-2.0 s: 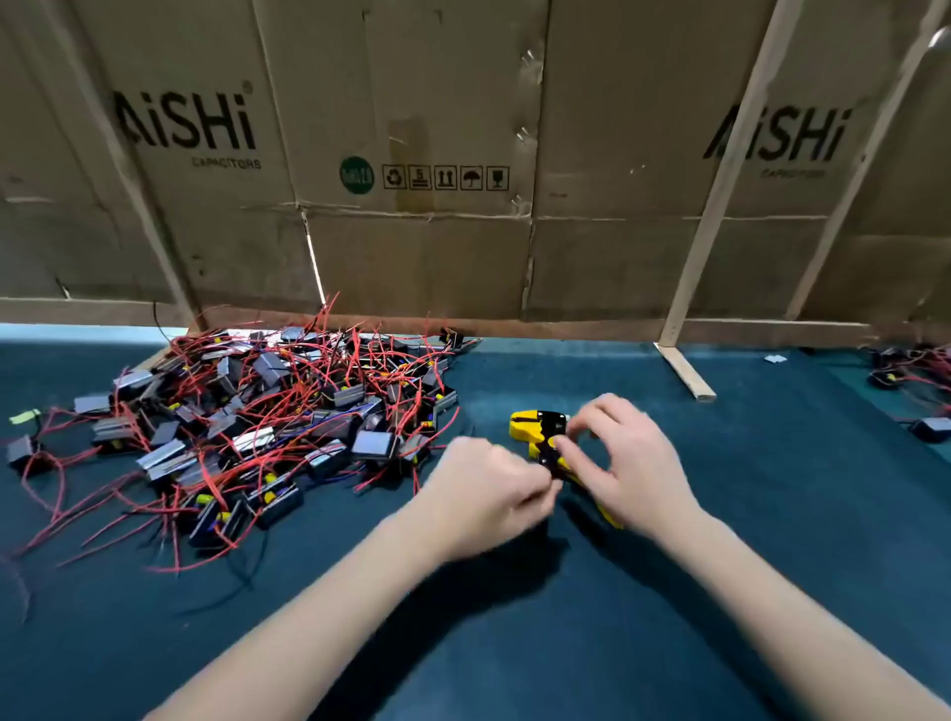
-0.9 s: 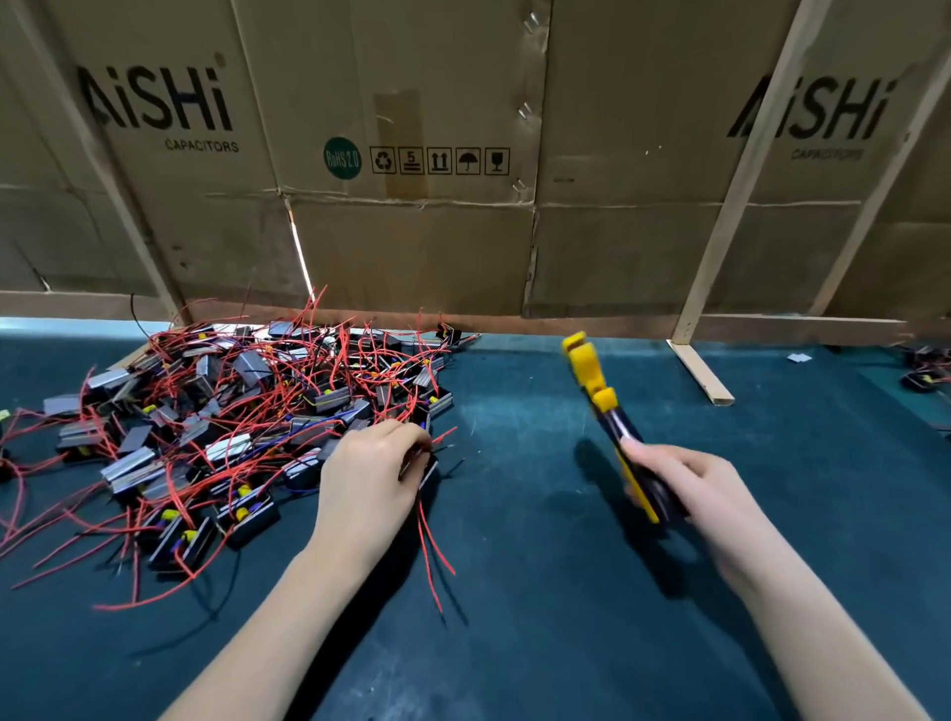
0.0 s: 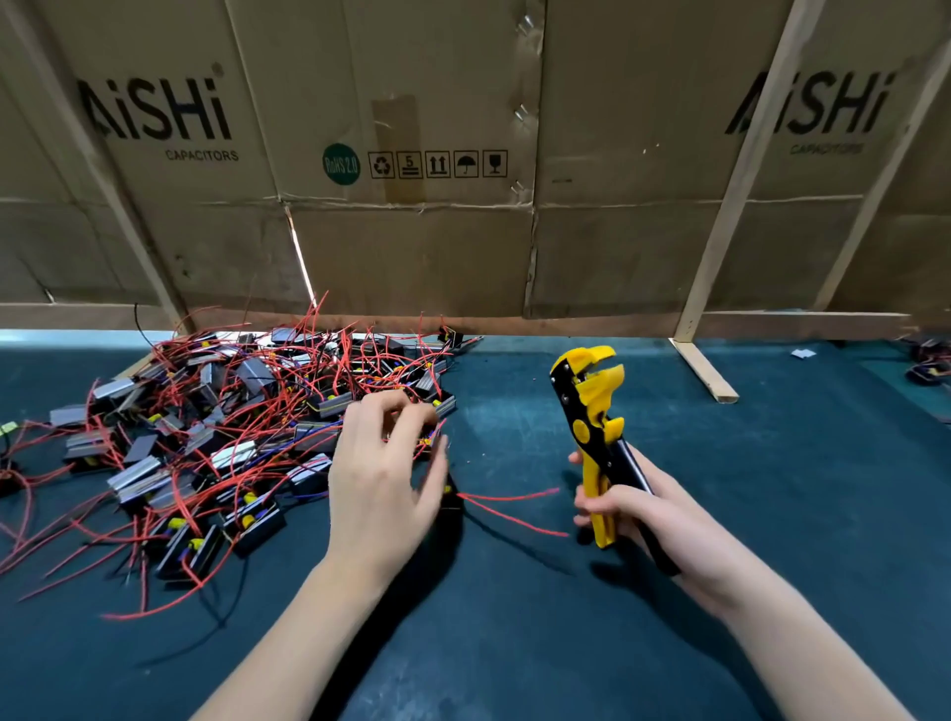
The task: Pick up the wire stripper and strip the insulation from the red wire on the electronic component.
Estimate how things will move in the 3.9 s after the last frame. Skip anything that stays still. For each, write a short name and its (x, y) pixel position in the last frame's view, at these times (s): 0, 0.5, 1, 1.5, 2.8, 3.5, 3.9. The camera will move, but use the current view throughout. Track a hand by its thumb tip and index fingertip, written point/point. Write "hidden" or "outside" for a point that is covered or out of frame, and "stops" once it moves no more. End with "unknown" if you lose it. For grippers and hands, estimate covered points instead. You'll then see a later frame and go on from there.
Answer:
yellow and black wire stripper: (597, 439) (639, 414) (600, 443) (564, 455) (613, 430) (573, 449) (575, 453)
grey component with red wires: (447, 497) (470, 480) (453, 470) (470, 483) (480, 468) stops
left hand: (433, 435)/(432, 419) (483, 493)/(471, 469) (461, 447)/(466, 449) (473, 460)/(476, 463) (506, 458)/(510, 476) (500, 463)/(508, 478) (506, 469)/(513, 484)
right hand: (577, 513)/(567, 469) (610, 461)/(622, 468) (600, 477)/(646, 445) (564, 485)/(610, 472) (613, 466)/(669, 452) (579, 481)/(628, 468) (584, 477)/(638, 489)

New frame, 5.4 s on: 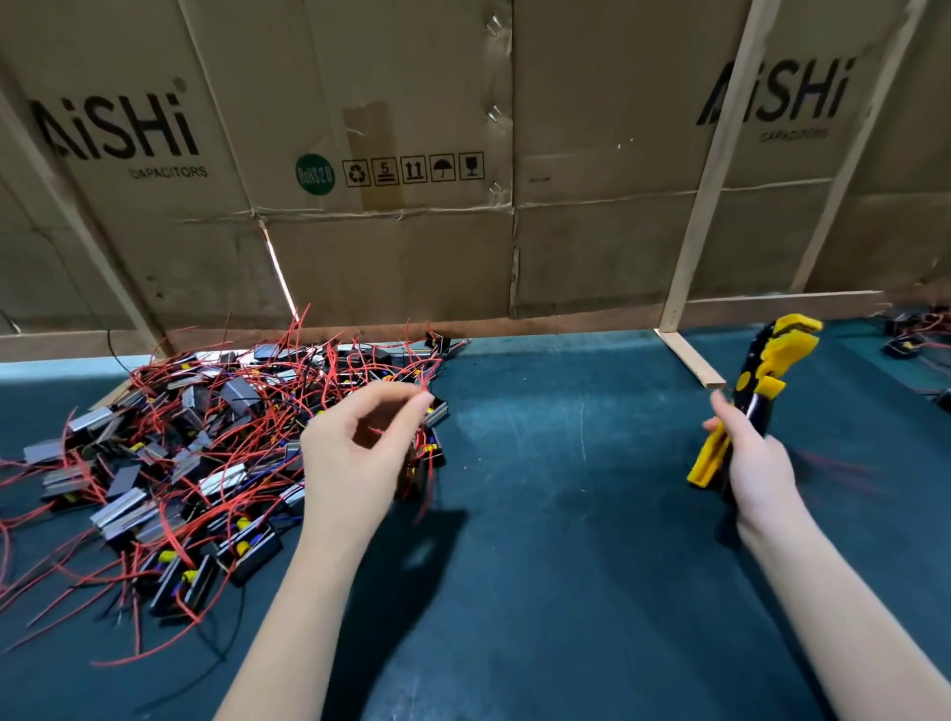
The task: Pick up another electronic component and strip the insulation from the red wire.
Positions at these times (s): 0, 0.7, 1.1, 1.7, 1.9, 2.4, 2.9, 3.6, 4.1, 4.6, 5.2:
yellow and black wire stripper: (755, 394) (678, 399) (692, 400) (618, 421) (605, 436) (607, 438) (604, 440) (581, 450) (576, 454) (578, 455) (595, 444)
grey component with red wires: (428, 450) (533, 558) (538, 556) (493, 512) (493, 520) (496, 524) (498, 532) (502, 501) stops
left hand: (426, 399)/(428, 401) (463, 455)/(474, 438) (534, 551)/(551, 538) (493, 490)/(504, 481) (505, 503)/(511, 491) (515, 503)/(514, 497) (511, 504)/(513, 506) (494, 467)/(498, 476) (494, 472)/(498, 480) (503, 485)/(503, 485) (501, 484)/(498, 491)
right hand: (709, 392)/(700, 427) (641, 411)/(633, 433) (648, 408)/(639, 433) (612, 463)/(655, 452) (611, 479)/(654, 456) (610, 477)/(653, 455) (612, 480)/(655, 456) (607, 495)/(647, 472) (591, 486)/(635, 477) (589, 485)/(634, 477) (607, 478)/(657, 458)

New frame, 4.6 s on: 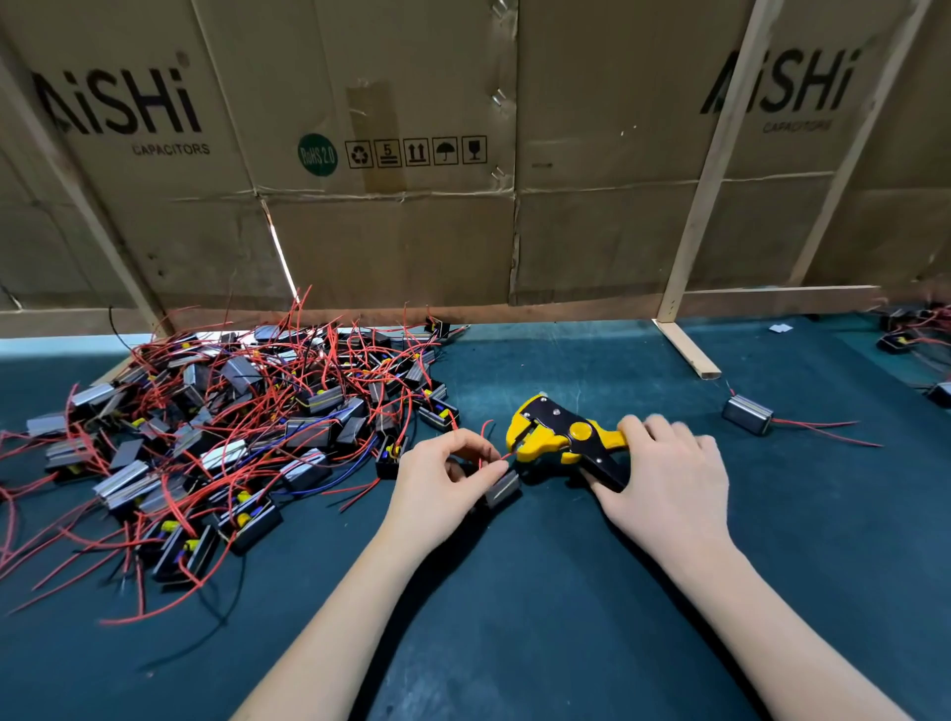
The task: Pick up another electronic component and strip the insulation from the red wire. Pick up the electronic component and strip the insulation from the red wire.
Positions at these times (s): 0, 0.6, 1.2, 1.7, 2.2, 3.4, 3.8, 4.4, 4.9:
yellow and black wire stripper: (574, 439) (590, 428) (568, 430) (563, 436) (594, 412) (678, 391) (656, 394) (597, 412) (583, 414)
grey component with red wires: (501, 488) (501, 484) (493, 497) (496, 497) (508, 495) (750, 446) stops
grey component with red wires: (437, 415) (437, 415) (437, 415) (437, 415) (437, 415) (447, 413) (516, 470) (534, 493) (520, 473)
left hand: (499, 465)/(499, 465) (497, 465)/(494, 471) (496, 465)/(492, 475) (499, 464)/(493, 474) (500, 465)/(503, 461) (480, 459)/(482, 447) (510, 466)/(510, 493) (520, 472)/(512, 479) (516, 451)/(522, 450)
right hand: (583, 468)/(628, 460) (601, 461)/(650, 443) (590, 462)/(632, 443) (586, 467)/(629, 457) (597, 449)/(645, 426) (648, 395)/(628, 429) (628, 409)/(621, 424) (574, 446)/(603, 462) (564, 451)/(600, 455)

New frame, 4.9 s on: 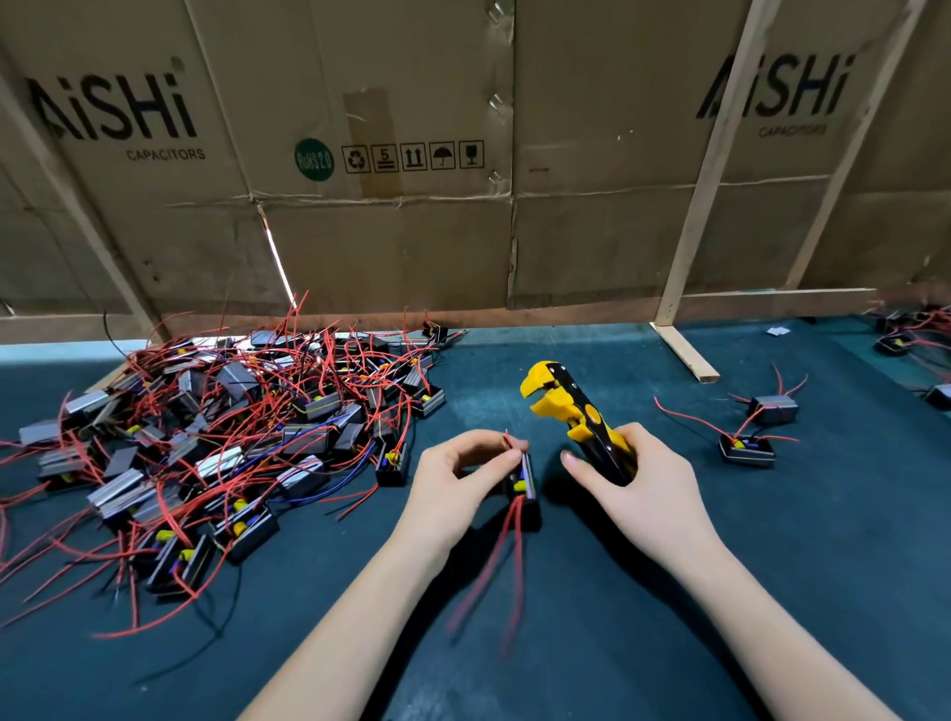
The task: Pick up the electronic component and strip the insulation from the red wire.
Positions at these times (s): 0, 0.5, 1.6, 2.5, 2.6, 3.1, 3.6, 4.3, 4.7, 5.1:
yellow and black wire stripper: (582, 419) (584, 422) (565, 438) (557, 443) (556, 444) (556, 444) (583, 433) (571, 442) (563, 447) (565, 448)
grey component with red wires: (520, 479) (497, 498) (501, 505) (505, 507) (505, 506) (498, 514) (499, 518) (505, 518) (501, 512) (497, 509)
left hand: (516, 457)/(522, 456) (503, 473)/(517, 469) (500, 475)/(494, 482) (498, 476)/(501, 485) (498, 475)/(501, 483) (495, 479)/(495, 490) (496, 492)/(498, 492) (508, 494)/(509, 489) (507, 485)/(478, 465) (504, 482)/(479, 467)
right hand: (564, 457)/(600, 460) (568, 460)/(601, 460) (574, 474)/(622, 453) (573, 474)/(621, 455) (574, 472)/(621, 454) (590, 486)/(630, 479) (594, 463)/(644, 445) (589, 477)/(633, 450) (586, 476)/(626, 446) (590, 494)/(638, 482)

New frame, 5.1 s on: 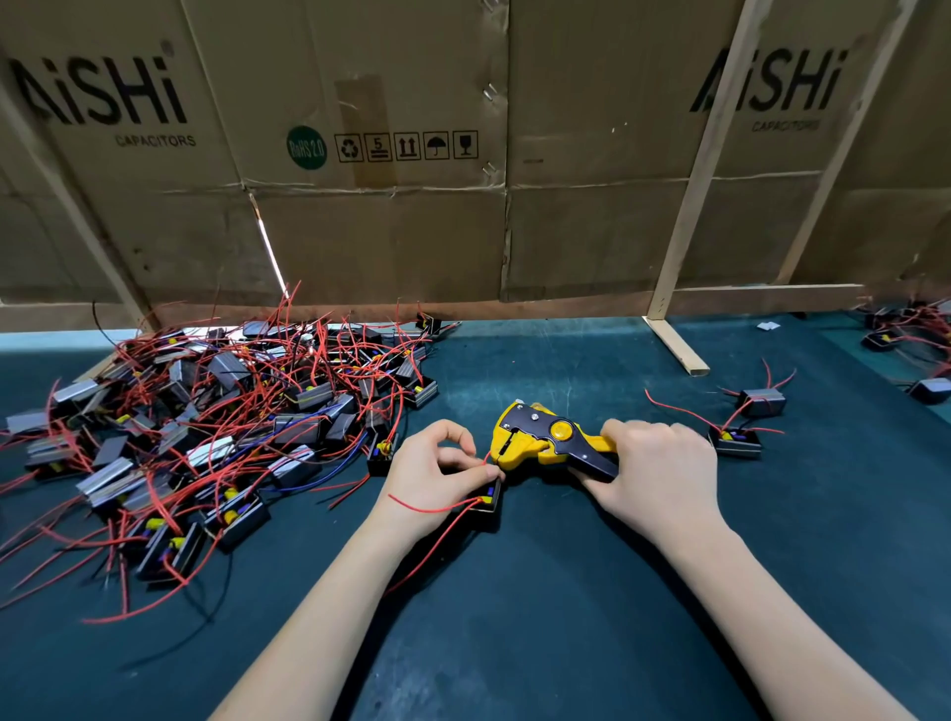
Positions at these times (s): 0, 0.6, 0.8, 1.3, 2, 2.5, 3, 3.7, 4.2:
yellow and black wire stripper: (556, 439) (611, 395) (629, 382) (635, 395) (608, 398) (584, 428) (569, 432) (554, 436) (564, 426)
grey component with red wires: (484, 495) (575, 466) (606, 455) (701, 421) stops
grey component with red wires: (380, 458) (380, 458) (380, 458) (405, 449) (492, 477) (492, 482) (473, 471) (468, 469) (475, 475)
left hand: (494, 472)/(470, 457) (526, 482)/(528, 437) (468, 418)/(469, 384) (452, 445)/(416, 445) (508, 471)/(514, 461) (500, 465)/(504, 471) (495, 463)/(496, 472) (488, 459)/(488, 468) (483, 458)/(482, 458)
right hand: (580, 484)/(626, 472) (605, 429)/(656, 413) (605, 413)/(639, 418) (613, 395)/(602, 440) (583, 427)/(585, 451) (590, 460)/(633, 435) (587, 466)/(631, 437) (575, 471)/(618, 457) (577, 459)/(622, 436)

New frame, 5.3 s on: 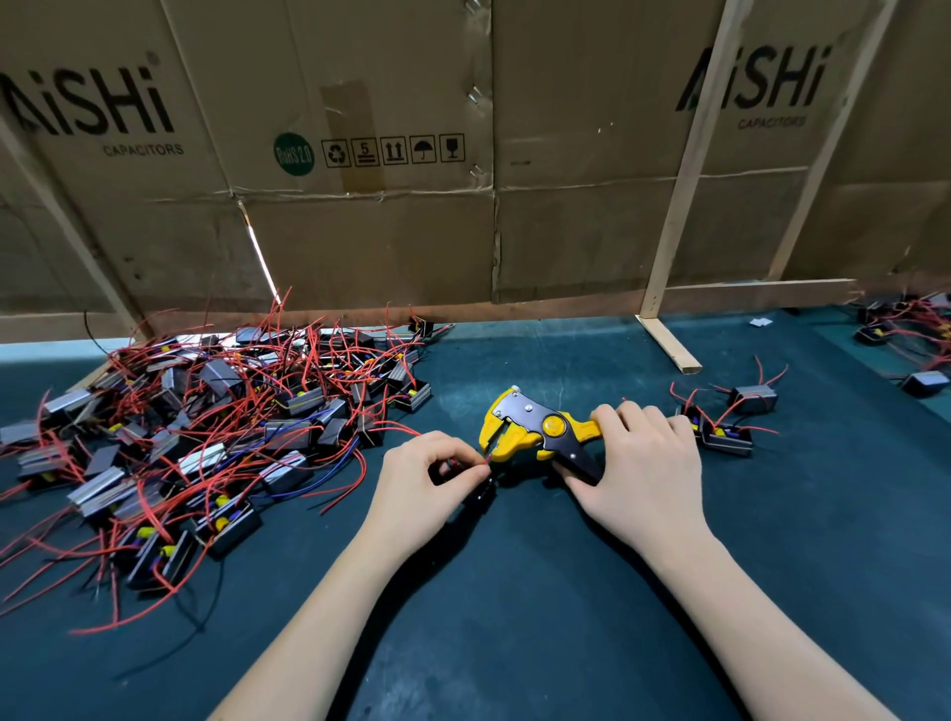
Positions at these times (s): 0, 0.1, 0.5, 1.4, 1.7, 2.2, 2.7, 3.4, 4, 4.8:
yellow and black wire stripper: (547, 434) (546, 435) (545, 435) (613, 388) (566, 407) (665, 390) (622, 398) (624, 397) (615, 392) (602, 393)
grey component with red wires: (470, 482) (468, 481) (460, 477) (520, 444) (537, 432) (600, 418) (664, 404) (664, 404) (664, 404) hidden
grey component with red wires: (415, 395) (415, 395) (415, 395) (415, 395) (415, 395) (434, 414) (471, 447) (436, 427) (486, 477) (515, 520)
left hand: (484, 472)/(485, 475) (483, 472)/(483, 475) (483, 471)/(481, 476) (397, 396)/(396, 366) (385, 437)/(381, 390) (444, 455)/(444, 449) (448, 457)/(456, 449) (396, 424)/(396, 426) (466, 461)/(468, 416) (492, 462)/(496, 451)
right hand: (562, 466)/(607, 441) (561, 466)/(607, 440) (570, 469)/(611, 456) (582, 397)/(555, 439) (555, 409)/(536, 434) (627, 383)/(606, 409) (577, 428)/(569, 436) (579, 429)/(571, 434) (560, 440)/(572, 422) (592, 425)/(644, 425)

